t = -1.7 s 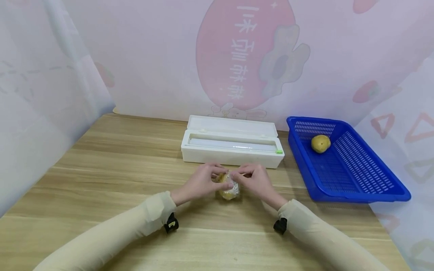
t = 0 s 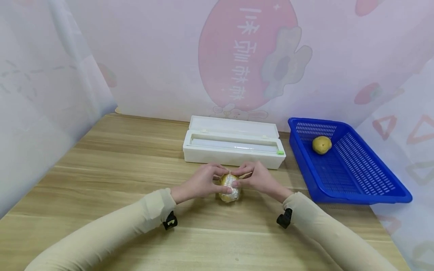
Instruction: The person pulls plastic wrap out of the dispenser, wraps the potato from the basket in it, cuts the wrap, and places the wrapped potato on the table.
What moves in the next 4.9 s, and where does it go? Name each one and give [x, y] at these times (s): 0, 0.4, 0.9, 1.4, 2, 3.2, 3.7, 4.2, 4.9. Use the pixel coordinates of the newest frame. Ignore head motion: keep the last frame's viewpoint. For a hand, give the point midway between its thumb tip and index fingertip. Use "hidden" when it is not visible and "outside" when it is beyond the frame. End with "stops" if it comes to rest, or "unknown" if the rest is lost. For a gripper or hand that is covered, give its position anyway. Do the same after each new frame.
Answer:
left hand: [223, 180] [227, 179] [223, 180] [213, 177] [220, 175] [221, 201] [220, 189] stops
right hand: [223, 178] [225, 176] [226, 176] [224, 181] [228, 180] [226, 178] [229, 182] [226, 187] [224, 183]

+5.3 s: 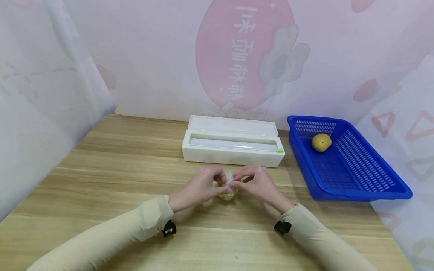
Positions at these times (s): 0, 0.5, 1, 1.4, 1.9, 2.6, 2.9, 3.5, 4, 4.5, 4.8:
yellow potato in plastic wrap: [227, 189] [229, 190] [228, 191] [231, 190] [230, 189] [227, 180] [228, 177] [228, 175] [227, 182] [230, 186] [231, 186]
left hand: [221, 187] [223, 187] [221, 191] [219, 192] [220, 189] [218, 178] [218, 175] [220, 174] [218, 178] stops
right hand: [223, 182] [225, 181] [223, 181] [219, 183] [221, 179] [219, 178] [221, 177] [219, 171] [219, 169] [220, 170] [224, 170]

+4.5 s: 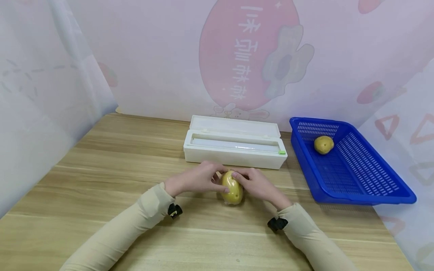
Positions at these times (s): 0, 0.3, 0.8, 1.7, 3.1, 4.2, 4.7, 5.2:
yellow potato in plastic wrap: [232, 187] [233, 187] [233, 186] [231, 185] [230, 187] [225, 184] [199, 172] [155, 155]
left hand: [223, 181] [223, 179] [222, 185] [224, 187] [222, 188] [220, 182] [194, 171] [150, 154]
right hand: [221, 171] [225, 171] [225, 185] [224, 187] [222, 190] [231, 175] [239, 170] [245, 171]

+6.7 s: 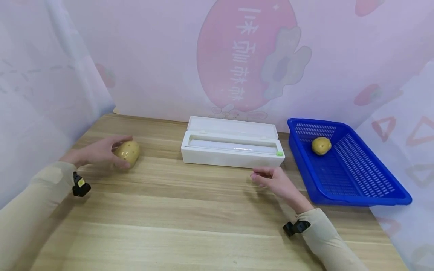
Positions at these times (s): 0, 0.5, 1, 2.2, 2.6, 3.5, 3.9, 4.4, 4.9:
left hand: [125, 150] [133, 132] [181, 142] [189, 146] [188, 143] stops
right hand: [244, 173] [252, 159] [257, 146] [263, 150] stops

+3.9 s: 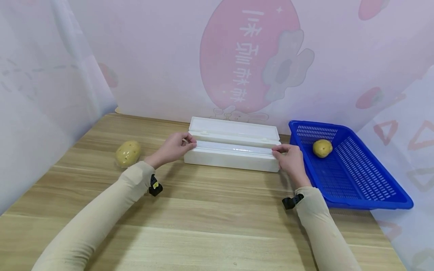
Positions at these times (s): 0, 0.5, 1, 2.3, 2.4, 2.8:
left hand: [188, 145] [188, 145] [187, 144] [187, 138] [187, 138] [186, 131]
right hand: [264, 151] [262, 152] [262, 151] [264, 147] [264, 146] [267, 140]

